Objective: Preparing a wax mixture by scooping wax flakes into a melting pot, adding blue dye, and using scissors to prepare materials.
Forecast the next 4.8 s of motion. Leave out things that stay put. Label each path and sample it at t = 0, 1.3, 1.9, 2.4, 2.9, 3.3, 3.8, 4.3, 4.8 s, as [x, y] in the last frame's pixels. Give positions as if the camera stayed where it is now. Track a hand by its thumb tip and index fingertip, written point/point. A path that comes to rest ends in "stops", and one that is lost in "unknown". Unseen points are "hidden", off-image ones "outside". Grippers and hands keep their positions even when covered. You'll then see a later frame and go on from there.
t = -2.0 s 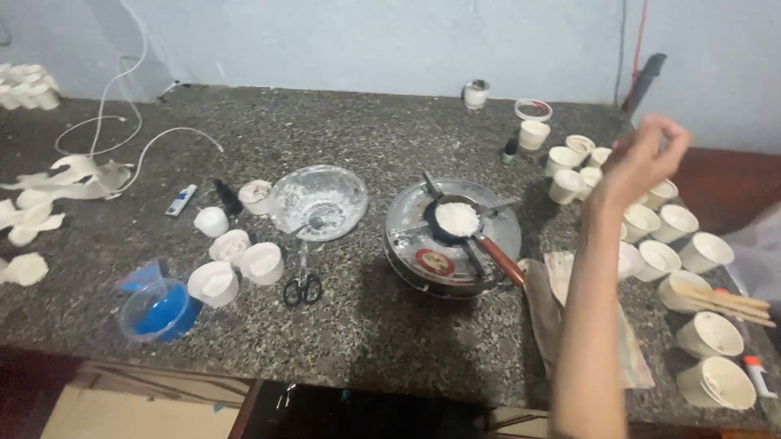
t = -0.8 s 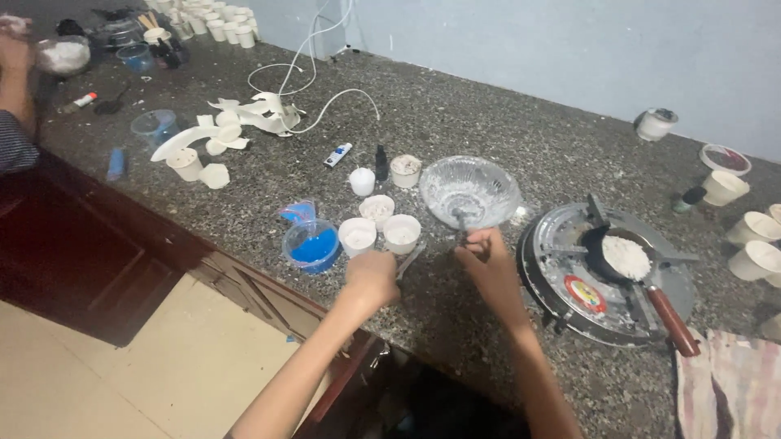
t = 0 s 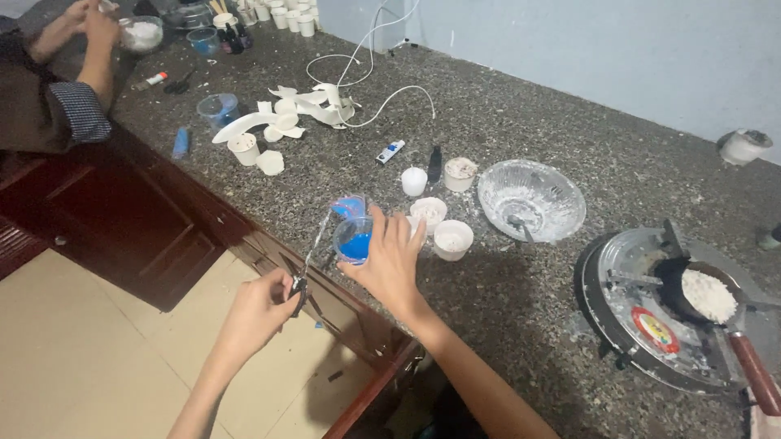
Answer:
black-handled scissors: [306, 265] [470, 319] [485, 301] [489, 301] [495, 294] [494, 294] [491, 293] [471, 287] [479, 294]
clear plastic tub of blue gel: [356, 241] [532, 277] [526, 283] [522, 282] [519, 285] [518, 287] [517, 285] [531, 285] [524, 292]
left hand: [295, 296]/[284, 303] [455, 339]/[411, 339] [471, 317]/[428, 327] [481, 313]/[434, 328] [488, 312]/[451, 325] [486, 311]/[453, 316] [469, 308]/[448, 324] [443, 301]/[412, 283] [455, 304]/[442, 279]
right hand: [339, 264]/[376, 209] [498, 290]/[564, 289] [495, 289]/[554, 285] [494, 290]/[542, 283] [493, 289]/[540, 286] [495, 290]/[540, 290] [491, 293]/[543, 276] [512, 320]/[556, 255] [512, 328]/[538, 261]

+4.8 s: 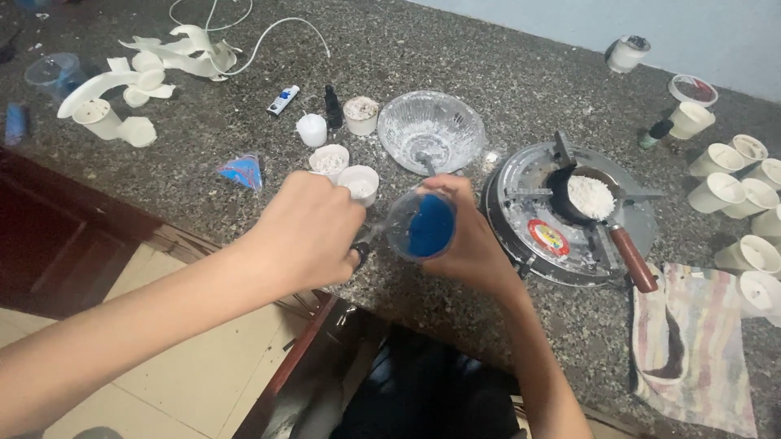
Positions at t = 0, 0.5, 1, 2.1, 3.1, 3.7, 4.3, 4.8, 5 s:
black-handled scissors: [372, 237] [386, 235] hidden [373, 235] [394, 238] [390, 248] [373, 250] [388, 250] [404, 249]
clear plastic tub of blue gel: [421, 226] [410, 236] [422, 244] [450, 210] [442, 210] [438, 217] [443, 219] [432, 228] [426, 230]
left hand: [349, 252]/[334, 228] [359, 251]/[352, 228] [401, 248]/[400, 204] [347, 261]/[305, 261] [381, 254]/[364, 285] [373, 263]/[347, 276] [352, 270]/[302, 279] [375, 260]/[324, 264] [395, 252]/[340, 256]
right hand: [414, 264]/[429, 191] [413, 277]/[406, 194] [402, 288]/[410, 204] [424, 244]/[477, 176] [415, 232]/[469, 183] [409, 255]/[469, 183] [423, 256]/[468, 189] [411, 255]/[448, 198] [414, 256]/[439, 199]

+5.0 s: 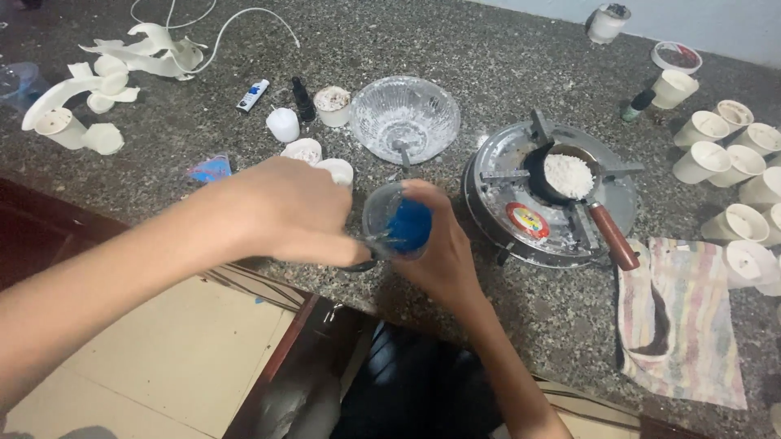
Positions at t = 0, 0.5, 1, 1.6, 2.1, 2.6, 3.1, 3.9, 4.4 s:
black-handled scissors: [370, 245] [368, 241] [348, 226] [347, 247] [347, 258] [335, 265] [322, 270] [313, 253] [319, 258]
clear plastic tub of blue gel: [398, 223] [400, 225] [413, 219] [410, 234] [415, 244] [418, 238] [408, 230] [382, 230] [384, 228]
left hand: [359, 250]/[304, 257] [347, 231]/[333, 242] [324, 240]/[293, 256] [321, 262]/[279, 254] [307, 280]/[274, 254] [315, 273]/[307, 288] [307, 284]/[319, 286] [286, 288]/[264, 268] [299, 288]/[265, 281]
right hand: [389, 249]/[408, 190] [397, 256]/[411, 195] [396, 257]/[433, 185] [404, 283]/[418, 196] [423, 288]/[414, 203] [417, 290]/[422, 199] [397, 283]/[417, 191] [374, 268]/[395, 192] [377, 266]/[395, 191]

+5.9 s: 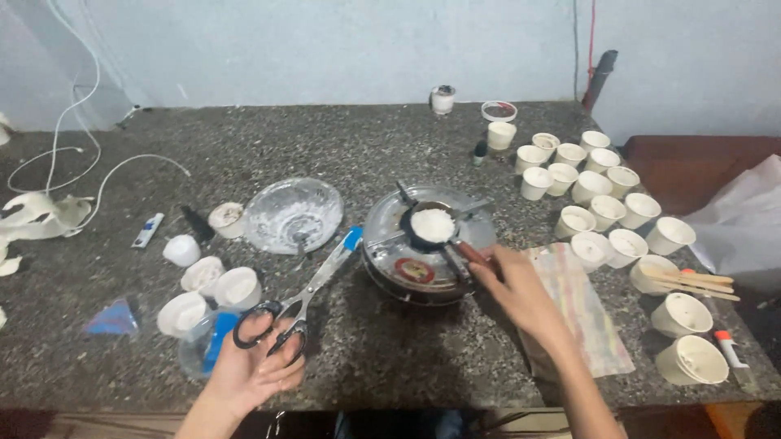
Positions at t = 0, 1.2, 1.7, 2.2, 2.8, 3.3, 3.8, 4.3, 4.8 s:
black-handled scissors: [305, 294] [381, 256] [381, 254] [390, 252] [389, 245] [395, 252] [379, 244] [383, 246] [389, 248]
small wooden-handled pot of wax flakes: [432, 226] [493, 216] stops
white lighter with orange tip: [729, 348] [729, 348] [729, 348] [742, 297] [473, 223] [429, 218] [454, 222] [516, 246] [507, 254]
small chunk of blue gel: [353, 239] [400, 205] [396, 205] [409, 200] [405, 193] [415, 192] [394, 199] [398, 228] [398, 235]
left hand: [271, 316]/[290, 352] [377, 279]/[355, 300] [374, 281]/[352, 303] [387, 275]/[355, 297] [381, 278]/[366, 300] [397, 282]/[379, 299] [374, 276]/[362, 294] [390, 257]/[364, 263] [397, 252]/[370, 252]
right hand: [473, 266]/[477, 271] [518, 253]/[531, 249] [702, 270]/[713, 263] [709, 299]/[720, 328] [470, 205]/[479, 242] [433, 206]/[444, 241] [462, 200]/[449, 242] [535, 227]/[505, 272] [524, 228]/[483, 265]

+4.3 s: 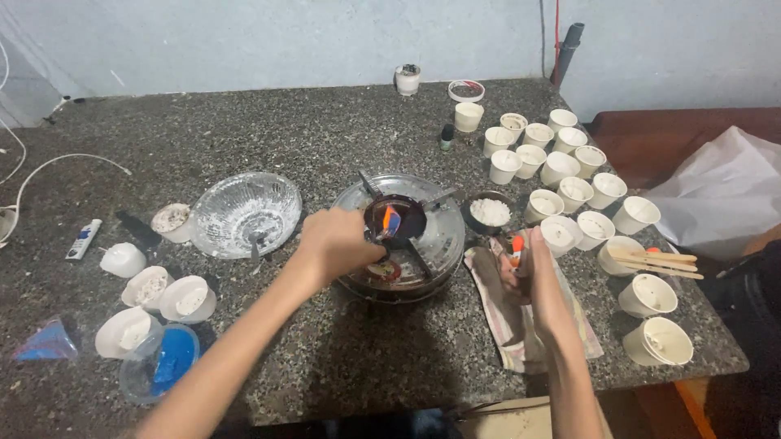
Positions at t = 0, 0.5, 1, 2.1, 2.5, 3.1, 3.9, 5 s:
black-handled scissors: [376, 240] [382, 242] [374, 241] [378, 247] [373, 239] [371, 237] [374, 257] [369, 272]
white lighter with orange tip: [516, 251] [506, 260] [505, 269] [693, 329] stops
left hand: [383, 252]/[355, 258] [391, 247]/[362, 245] [373, 255]/[351, 253] [372, 267]/[351, 290] [375, 240]/[359, 270] [363, 230]/[372, 259] [373, 301]/[351, 313] [362, 306]/[347, 312]
right hand: [537, 228]/[503, 273] [526, 230]/[480, 266] [522, 249]/[488, 287] [688, 338]/[708, 331] [720, 340]/[732, 346] [733, 348]/[751, 356] [422, 283]/[441, 266] [421, 272]/[428, 263]

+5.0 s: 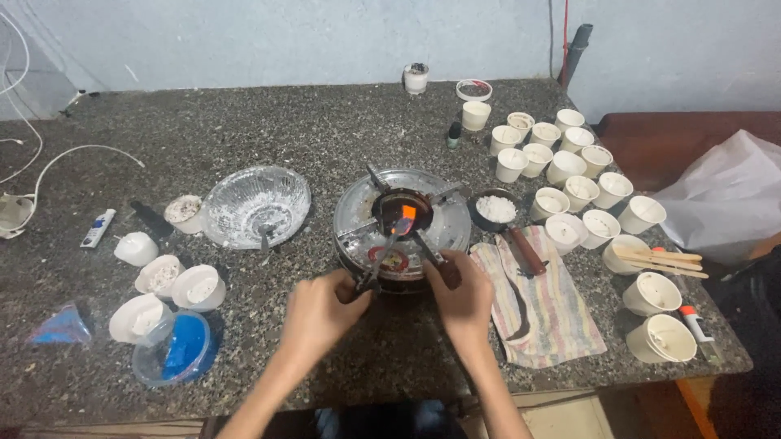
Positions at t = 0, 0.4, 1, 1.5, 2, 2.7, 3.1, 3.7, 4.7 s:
black-handled scissors: [377, 262] [387, 232] [398, 235] [396, 237] [394, 245] [391, 241] [393, 243] [393, 243] [267, 317]
small wooden-handled pot of wax flakes: [495, 210] [495, 210] [498, 207] [432, 192] [416, 192] [409, 199] [411, 199] [415, 190] [403, 210]
left hand: [370, 295]/[355, 301] [386, 245]/[352, 265] [399, 264]/[375, 254] [399, 257]/[378, 251] [393, 218]/[400, 261] [374, 233]/[390, 252] [385, 245]/[403, 249] [379, 246]/[401, 252] [262, 344]/[247, 348]
right hand: [428, 263]/[436, 254] [473, 260]/[484, 245] [514, 246]/[521, 249] [466, 244]/[468, 237] [449, 236]/[448, 235] [439, 238]/[443, 235] [440, 236]/[443, 233] [445, 231]/[448, 229] [438, 247]/[438, 246]

